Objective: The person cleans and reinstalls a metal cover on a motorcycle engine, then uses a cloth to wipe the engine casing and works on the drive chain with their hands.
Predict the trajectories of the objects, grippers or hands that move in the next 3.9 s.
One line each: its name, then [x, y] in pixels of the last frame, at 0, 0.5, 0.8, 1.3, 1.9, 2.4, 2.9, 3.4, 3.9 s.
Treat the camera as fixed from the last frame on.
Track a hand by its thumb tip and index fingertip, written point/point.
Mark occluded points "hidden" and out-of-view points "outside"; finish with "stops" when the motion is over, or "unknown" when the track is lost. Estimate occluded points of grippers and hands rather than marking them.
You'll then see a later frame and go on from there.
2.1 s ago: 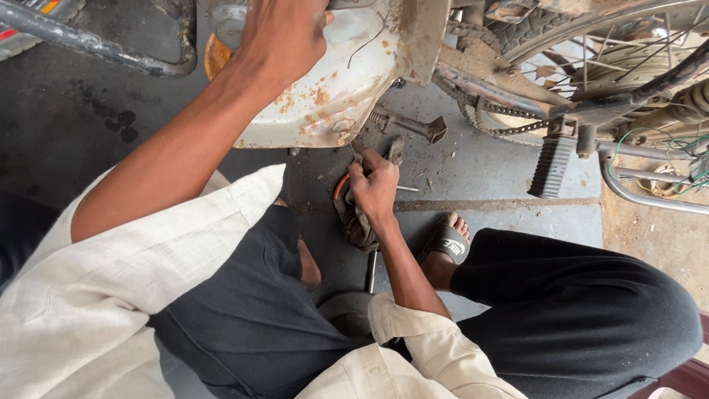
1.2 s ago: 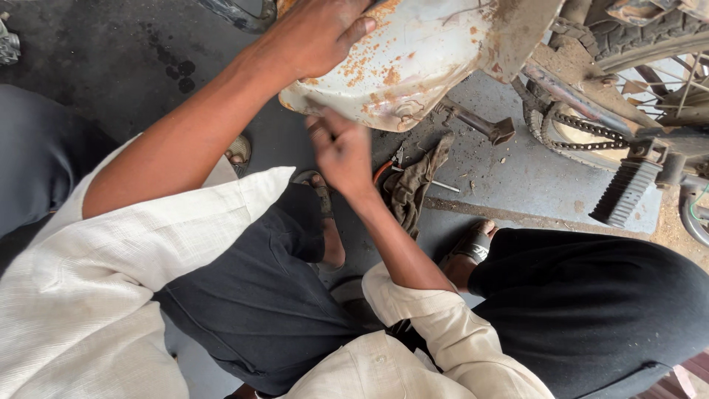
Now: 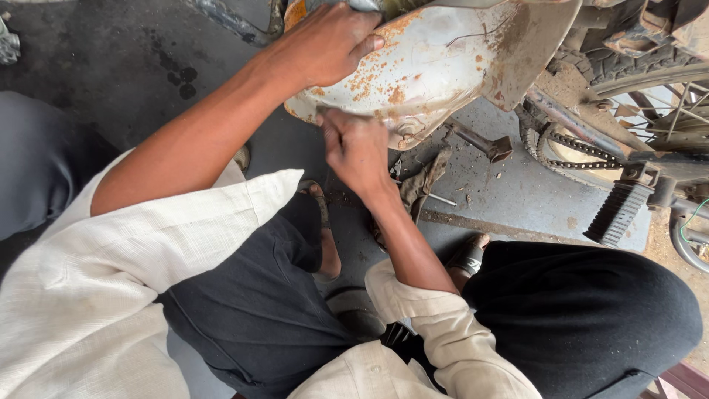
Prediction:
rusty white metal cover: [427, 67] [428, 63] [424, 66] [425, 65] [418, 66] [406, 73] [395, 93] [385, 95] [387, 99]
thin metal scraper blade: [319, 113] [307, 115] [327, 114] [316, 108] [317, 95] [324, 93] [292, 107] [459, 67] [471, 70]
left hand: [379, 41]/[373, 26] [378, 38]/[367, 31] [377, 40]/[368, 30] [374, 41]/[363, 35] [377, 42]/[365, 32] [365, 45]/[360, 49] [359, 57]/[352, 56] [360, 60]/[354, 60] [363, 64]/[358, 59]
right hand: [326, 117]/[321, 111] [312, 120]/[306, 114] [337, 119]/[330, 119] [337, 122]/[319, 113] [336, 114]/[320, 110] [336, 97]/[331, 86] [310, 114]/[301, 96] [457, 77]/[454, 64] [455, 83]/[447, 68]

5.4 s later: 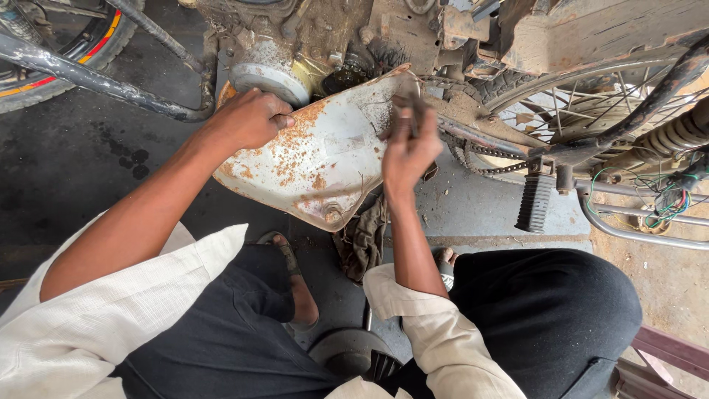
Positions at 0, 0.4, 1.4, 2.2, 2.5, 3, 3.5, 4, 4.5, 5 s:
thin metal scraper blade: [414, 109] [397, 114] [396, 121] [397, 118] [383, 119] [393, 110] [382, 122] [454, 114] [447, 139] [442, 155]
right hand: [404, 109]/[403, 97] [394, 116]/[388, 107] [393, 120]/[387, 111] [396, 122]/[391, 108] [383, 123]/[376, 121] [393, 115]/[387, 106] [380, 123]/[374, 110] [454, 131]/[453, 121] [445, 152]/[446, 150] [440, 163]/[440, 164]

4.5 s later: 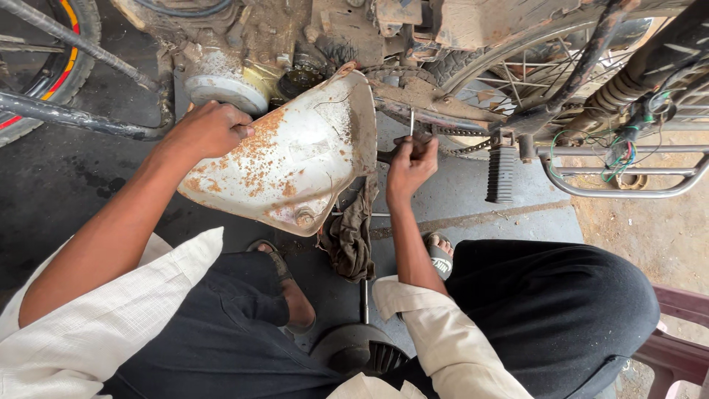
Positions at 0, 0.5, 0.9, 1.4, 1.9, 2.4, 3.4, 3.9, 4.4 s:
rusty white metal cover: [290, 155] [290, 153] [289, 151] [289, 150] [293, 151] [307, 175] [271, 102] [270, 119] [258, 111]
thin metal scraper blade: [412, 124] [411, 141] [448, 125] [447, 110] [386, 122] [382, 118] hidden hidden [317, 137]
left hand: [253, 131]/[250, 123] [252, 130]/[249, 122] [253, 129]/[250, 122] [253, 130]/[250, 122] [257, 140]/[248, 119] [264, 187]/[252, 153] [216, 93]/[158, 23] [193, 53]/[196, 38] [197, 51]/[198, 35]
right hand: [412, 138]/[413, 135] [410, 150]/[410, 150] [450, 132]/[449, 132] [448, 123]/[447, 122] [365, 131]/[373, 152] [366, 132]/[374, 154] [331, 152]/[331, 155] [320, 159]/[321, 165] [326, 151]/[322, 140]

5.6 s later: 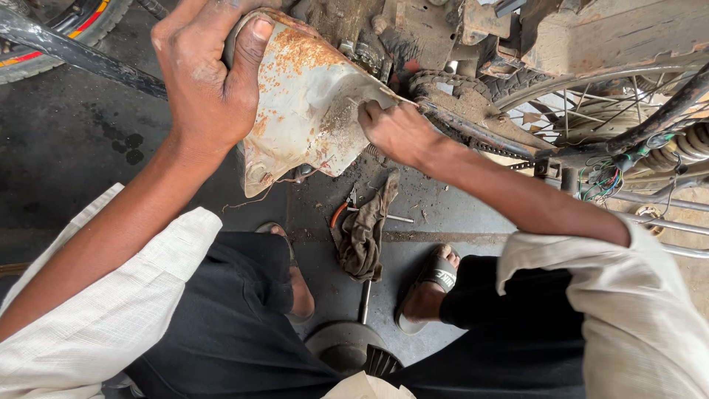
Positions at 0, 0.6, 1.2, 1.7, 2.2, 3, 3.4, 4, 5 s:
thin metal scraper blade: [363, 107] [388, 115] [395, 123] [393, 128] [385, 119] [398, 117] [388, 135] [387, 115] [379, 122]
left hand: [260, 30]/[267, 4] [261, 22]/[265, 2] [259, 10]/outside [258, 7]/outside [256, 8]/outside [253, 7]/outside stops
right hand: [397, 114]/[371, 95] [418, 124]/[396, 103] [407, 134]/[400, 132] [413, 140]/[397, 141] [402, 151]/[394, 145] [423, 140]/[410, 139] [414, 150]/[391, 122] [409, 141]/[385, 111] [400, 136]/[380, 118]

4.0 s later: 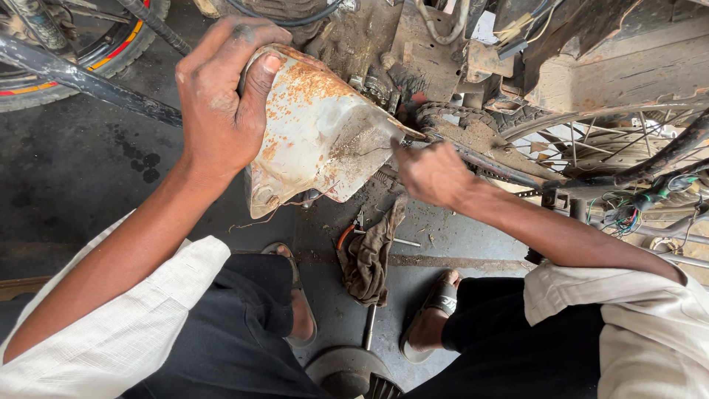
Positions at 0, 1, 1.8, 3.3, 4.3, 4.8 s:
thin metal scraper blade: [394, 142] [387, 148] [358, 142] [391, 186] [412, 172] [408, 167]
left hand: [275, 54]/[278, 39] [271, 54]/[276, 38] [271, 53]/[279, 42] [263, 60]/[255, 67] [253, 61]/[255, 65] [254, 64]/[251, 70]
right hand: [416, 168]/[393, 138] [407, 162]/[388, 144] [379, 166]/[358, 150] [423, 198]/[392, 167] [433, 190]/[406, 158] [433, 190]/[407, 155]

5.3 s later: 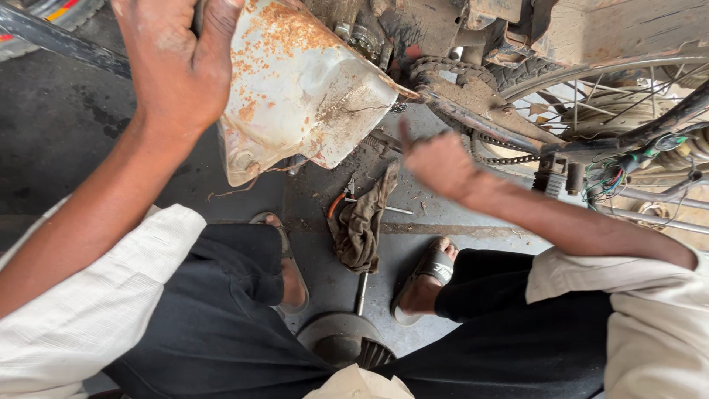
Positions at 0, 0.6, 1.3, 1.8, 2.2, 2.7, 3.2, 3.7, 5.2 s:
thin metal scraper blade: [403, 125] [366, 173] [397, 113] [375, 135] [385, 126] [368, 141] [390, 105] [356, 150] [348, 158]
left hand: outside/[214, 9] outside/[207, 17] outside/[210, 24] outside/[221, 13] outside/[227, 6] [225, 2]/[226, 9] [220, 1]/[224, 4] [222, 1]/[224, 10] outside
right hand: [422, 157]/[396, 125] [409, 181]/[371, 166] [419, 149]/[404, 118] [420, 149]/[387, 123] [416, 151]/[381, 112] [419, 154]/[376, 124] [417, 147]/[385, 106] [402, 166]/[364, 134] [396, 167]/[355, 129]

